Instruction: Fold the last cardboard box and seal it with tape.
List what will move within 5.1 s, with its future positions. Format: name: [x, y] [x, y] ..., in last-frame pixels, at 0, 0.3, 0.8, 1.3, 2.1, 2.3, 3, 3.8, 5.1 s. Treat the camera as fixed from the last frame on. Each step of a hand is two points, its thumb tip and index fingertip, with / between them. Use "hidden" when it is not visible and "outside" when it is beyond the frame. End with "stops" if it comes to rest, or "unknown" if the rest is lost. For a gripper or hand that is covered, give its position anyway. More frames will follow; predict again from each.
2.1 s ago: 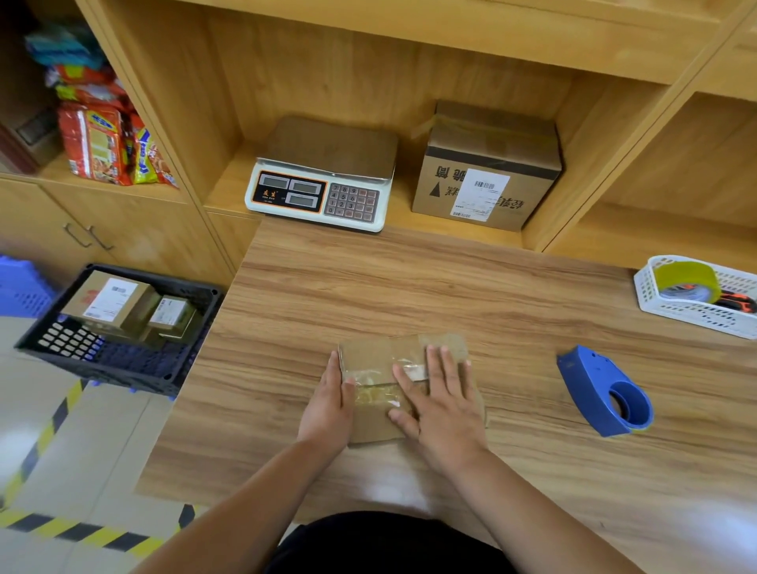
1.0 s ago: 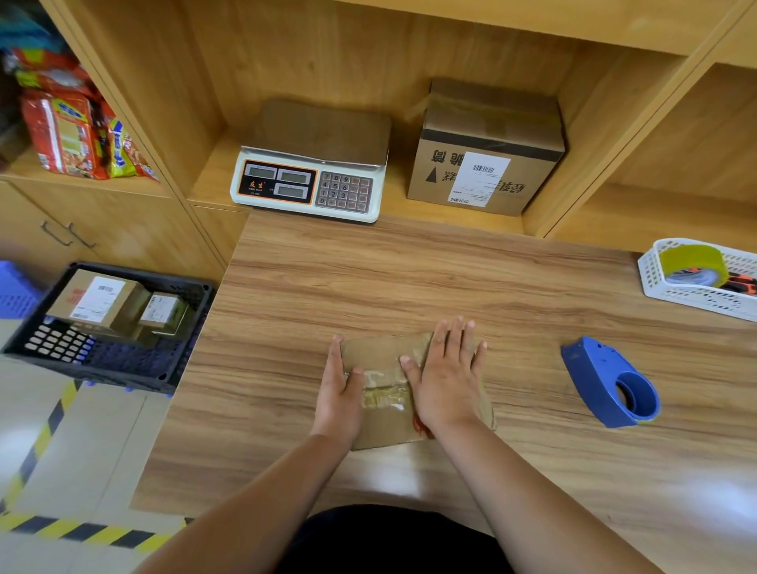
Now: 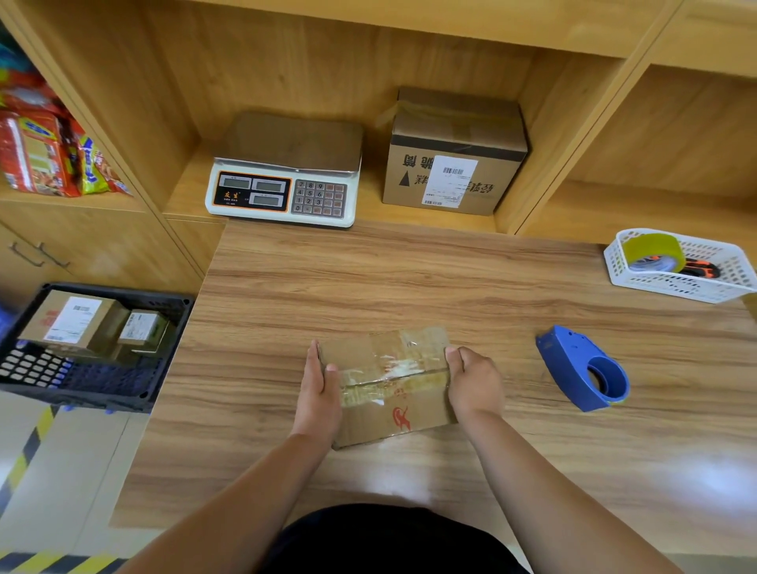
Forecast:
small taped cardboard box: [388, 386] [389, 385] [389, 388] [386, 386] [387, 379] [388, 380] [379, 385] [378, 353] [383, 369]
left hand: [329, 365]/[313, 339] [330, 364]/[313, 340] [331, 363]/[312, 338] [357, 361]/[370, 315] [399, 358]/[409, 321] [400, 357]/[410, 320] [399, 351]/[382, 308] [345, 317]/[331, 300] [381, 298]/[384, 312]
right hand: [452, 346]/[453, 374] [452, 359]/[448, 375] [409, 369]/[423, 333] [406, 363]/[415, 322] [416, 371]/[424, 342] [438, 371]/[447, 338] [435, 355]/[437, 361] [389, 350]/[392, 308] [387, 313]/[411, 320]

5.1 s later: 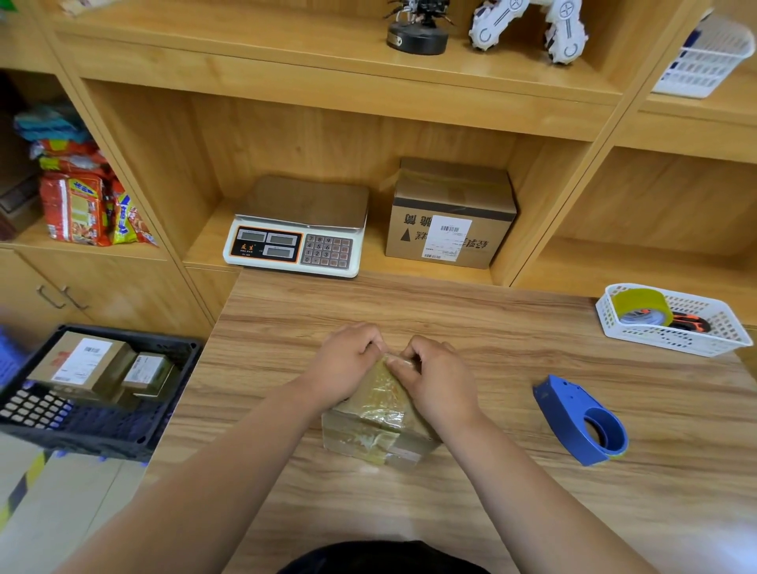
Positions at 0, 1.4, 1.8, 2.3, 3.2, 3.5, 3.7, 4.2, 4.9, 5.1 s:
small taped cardboard box: [380, 412] [381, 415] [384, 416] [388, 418] [398, 406] [399, 402] [399, 398] [397, 399] [401, 402] [401, 403]
left hand: [379, 343]/[382, 357] [381, 346]/[383, 356] [382, 345]/[381, 354] [385, 349]/[355, 346] [373, 437]/[353, 378] [373, 434]/[353, 375] [369, 430]/[355, 371] [367, 427]/[356, 369] [366, 430]/[366, 371] [367, 430]/[365, 372]
right hand: [384, 358]/[406, 365] [381, 406]/[398, 342] [402, 363]/[391, 350] [426, 368]/[418, 377] [388, 460]/[378, 430] [389, 458]/[369, 433] [396, 445]/[374, 428] [414, 391]/[404, 370] [392, 424]/[379, 401] [393, 425]/[374, 403]

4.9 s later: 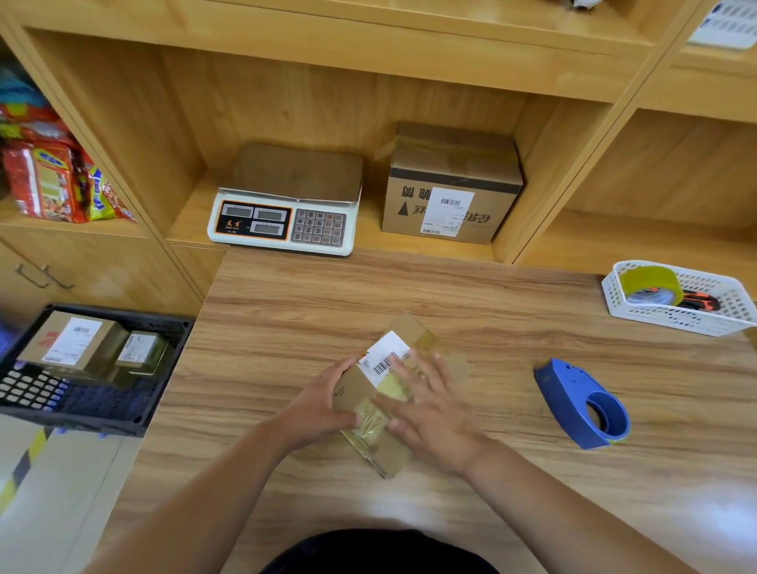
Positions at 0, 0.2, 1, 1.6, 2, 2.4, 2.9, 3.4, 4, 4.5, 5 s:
small taped cardboard box: [396, 393] [397, 394] [386, 399] [386, 398] [385, 398] [381, 398] [376, 393] [372, 361] [353, 400] [345, 414] [348, 413]
left hand: [360, 423]/[359, 360] [361, 423]/[359, 360] [363, 374]/[353, 342] [362, 370]/[351, 342] [361, 369]/[350, 341] [359, 372]/[318, 338] [335, 374]/[323, 390] [320, 378]/[317, 386] [365, 377]/[354, 296] [358, 399]/[360, 343] [332, 331]/[340, 335]
right hand: [387, 417]/[373, 391] [388, 418]/[368, 393] [417, 372]/[442, 371] [409, 362]/[441, 366] [441, 347]/[440, 368] [441, 348]/[442, 368] [429, 357]/[428, 373] [409, 325]/[411, 291] [358, 383]/[388, 308] [348, 387]/[366, 360] [390, 349]/[383, 355]

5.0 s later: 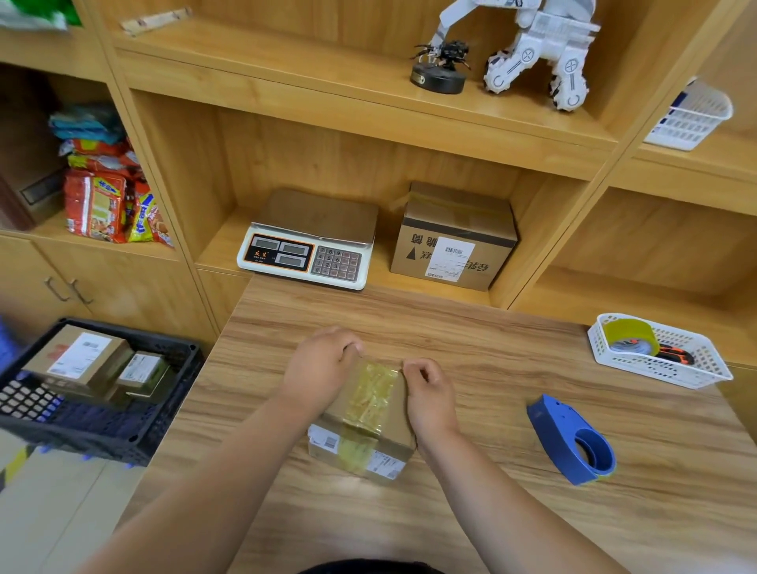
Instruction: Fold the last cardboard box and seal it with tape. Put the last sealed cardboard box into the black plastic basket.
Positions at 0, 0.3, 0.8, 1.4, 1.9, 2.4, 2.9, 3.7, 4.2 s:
small taped cardboard box: [364, 418] [362, 424] [369, 443] [302, 517] outside outside outside outside outside
left hand: [356, 344]/[361, 349] [334, 351]/[321, 377] [333, 483]/[326, 455] outside/[250, 573] outside outside outside outside outside
right hand: [404, 364]/[398, 369] [393, 372]/[380, 392] [389, 480]/[404, 423] [337, 507]/[342, 463] outside/[143, 510] outside outside outside outside

